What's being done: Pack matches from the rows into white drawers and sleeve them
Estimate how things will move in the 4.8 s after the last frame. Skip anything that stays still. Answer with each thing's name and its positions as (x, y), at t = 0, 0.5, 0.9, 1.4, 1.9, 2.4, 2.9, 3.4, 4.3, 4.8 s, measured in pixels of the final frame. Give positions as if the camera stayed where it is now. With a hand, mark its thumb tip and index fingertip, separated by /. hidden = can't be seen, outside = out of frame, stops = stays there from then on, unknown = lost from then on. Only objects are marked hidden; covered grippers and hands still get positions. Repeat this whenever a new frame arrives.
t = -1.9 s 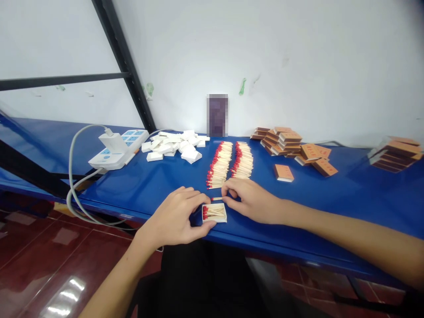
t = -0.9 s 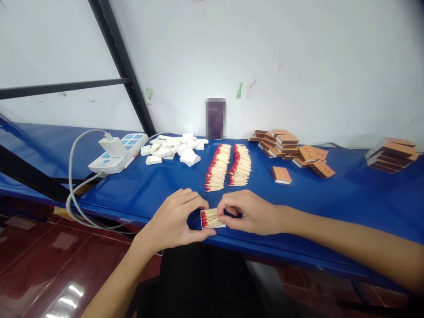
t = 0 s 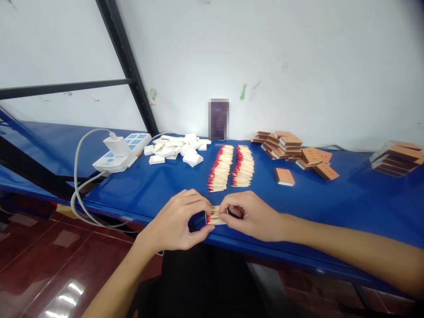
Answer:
left hand: (211, 225)/(213, 220) (209, 218)/(209, 217) (206, 213)/(211, 213) (207, 205)/(211, 201) (206, 202)/(209, 194) (208, 201)/(209, 191) (208, 202)/(211, 192) (213, 224)/(209, 206) (212, 214)/(212, 199) (212, 208)/(211, 191)
right hand: (223, 216)/(225, 220) (228, 220)/(226, 218) (227, 220)/(227, 219) (229, 201)/(227, 200) (226, 199)/(220, 192) (226, 201)/(219, 194) stops

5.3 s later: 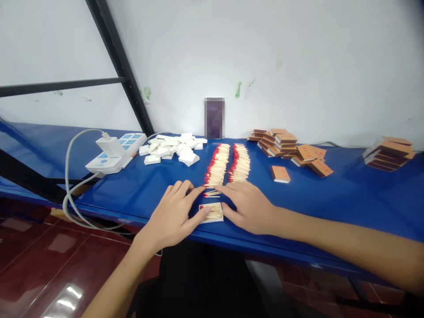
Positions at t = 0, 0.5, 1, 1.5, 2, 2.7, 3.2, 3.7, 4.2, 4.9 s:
small bunch of red-tipped matches: (213, 193) (212, 194) (211, 197) (211, 197) (211, 196) (211, 196) (212, 197) (214, 200) stops
left hand: (209, 207)/(208, 189) (211, 208)/(209, 189) (211, 208)/(207, 195) (204, 201)/(203, 195) (198, 200)/(203, 195) (199, 201)/(206, 195) (206, 213)/(212, 198) (206, 225)/(214, 205) (207, 228)/(216, 205) (208, 228)/(210, 211)
right hand: (223, 203)/(214, 190) (224, 200)/(213, 188) (227, 201)/(216, 195) (225, 201)/(212, 195) (225, 201)/(213, 194) (222, 201)/(214, 195) (218, 201)/(214, 197) (219, 202)/(214, 199) (219, 202)/(213, 201) (219, 201)/(218, 203)

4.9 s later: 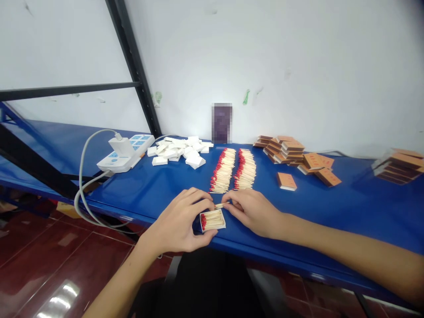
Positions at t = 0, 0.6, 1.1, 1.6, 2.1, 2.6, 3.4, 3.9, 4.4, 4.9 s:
small bunch of red-tipped matches: (219, 206) (219, 208) (223, 208) (224, 202) (217, 219) (217, 217) hidden hidden hidden hidden
right hand: (225, 205)/(224, 207) (226, 205)/(225, 208) (229, 208)/(233, 211) (230, 204)/(232, 207) (223, 220)/(224, 223) (228, 217)/(229, 221) (224, 218)/(226, 222) (226, 218)/(223, 220) (224, 213)/(225, 213) (223, 214)/(225, 214)

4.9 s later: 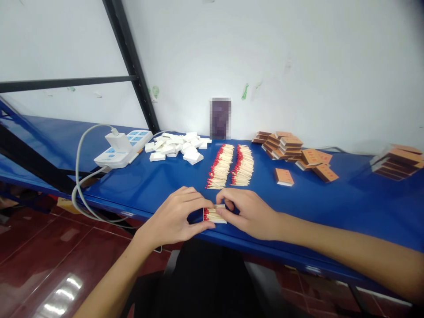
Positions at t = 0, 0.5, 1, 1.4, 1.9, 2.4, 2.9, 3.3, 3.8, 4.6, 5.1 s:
white drawer filled with matches: (215, 215) (216, 216) (216, 216) (216, 216) (216, 216) (216, 215) (216, 215) (215, 212) (215, 204) (216, 205) (213, 202)
orange matchbox sleeve: (284, 177) (284, 177) (284, 177) (284, 177) (284, 177) (284, 177) (284, 177) (284, 177) (273, 191) (252, 217) (232, 201)
left hand: (215, 225)/(215, 212) (215, 228)/(216, 213) (216, 228)/(216, 211) (217, 228)/(216, 212) (216, 228)/(215, 212) (216, 228)/(213, 214) (217, 228)/(213, 213) (215, 223)/(214, 207) (207, 209)/(215, 205) (209, 210)/(214, 200) (209, 210)/(212, 199)
right hand: (220, 209)/(221, 209) (221, 211)/(222, 211) (216, 215)/(218, 210) (218, 212)/(218, 211) (218, 212)/(218, 209) (218, 212)/(216, 207) (220, 212)/(217, 207) (222, 204)/(219, 202) (254, 182)/(257, 183) (255, 226)/(255, 219) (233, 209)/(224, 197)

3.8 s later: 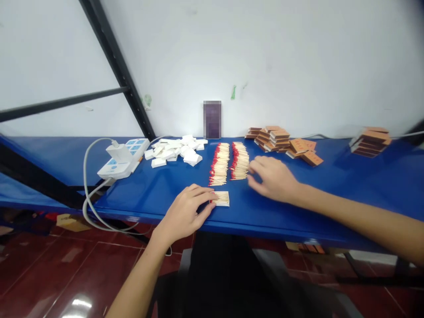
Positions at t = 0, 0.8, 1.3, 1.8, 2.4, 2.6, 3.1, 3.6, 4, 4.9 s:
white drawer filled with matches: (220, 199) (220, 200) (218, 197) (217, 199) (216, 197) (217, 198) (217, 198) (214, 205) hidden hidden
orange matchbox sleeve: (268, 180) (253, 205) (235, 194) (233, 193) (232, 192) (234, 192) (233, 193) (225, 202) (221, 216) (227, 223)
left hand: (213, 204)/(219, 200) (216, 205)/(219, 196) (215, 205)/(217, 195) (214, 207)/(218, 198) (213, 205)/(216, 197) (213, 204)/(216, 197) (213, 204)/(216, 196) (220, 216)/(215, 200) (228, 242)/(212, 210) (224, 236)/(219, 214)
right hand: (251, 175)/(254, 176) (257, 213)/(256, 207) (236, 201)/(227, 191) (234, 201)/(226, 189) (233, 200)/(224, 187) (234, 199)/(222, 188) (238, 200)/(220, 191) (232, 210)/(215, 206) (232, 227)/(212, 223) (236, 231)/(221, 235)

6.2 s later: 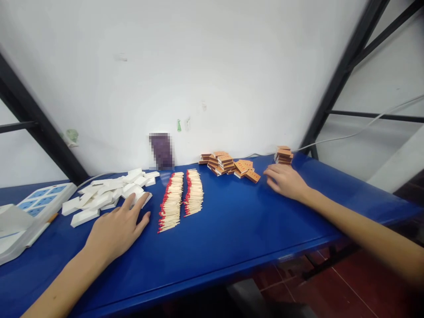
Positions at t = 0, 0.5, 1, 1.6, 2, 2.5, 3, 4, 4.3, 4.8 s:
empty white drawer: (139, 197) (132, 253) (177, 255) stops
orange matchbox sleeve: (253, 177) (248, 181) (214, 203) (217, 204) stops
left hand: (145, 210)/(148, 193) (140, 257)/(142, 231) (182, 265)/(189, 242) (163, 206)/(164, 210) (158, 210)/(161, 214) (164, 215)/(168, 214) (165, 217)/(156, 226) (165, 224)/(165, 226) (165, 224)/(164, 227) (163, 228)/(164, 231)
right hand: (269, 178)/(265, 176) (247, 187)/(248, 184) (212, 211)/(209, 206) (190, 214)/(195, 217) (180, 226)/(184, 227) (183, 226)/(180, 227) (186, 227)/(180, 230) (190, 226)/(181, 223) (189, 228)/(182, 226) (190, 226)/(179, 223)

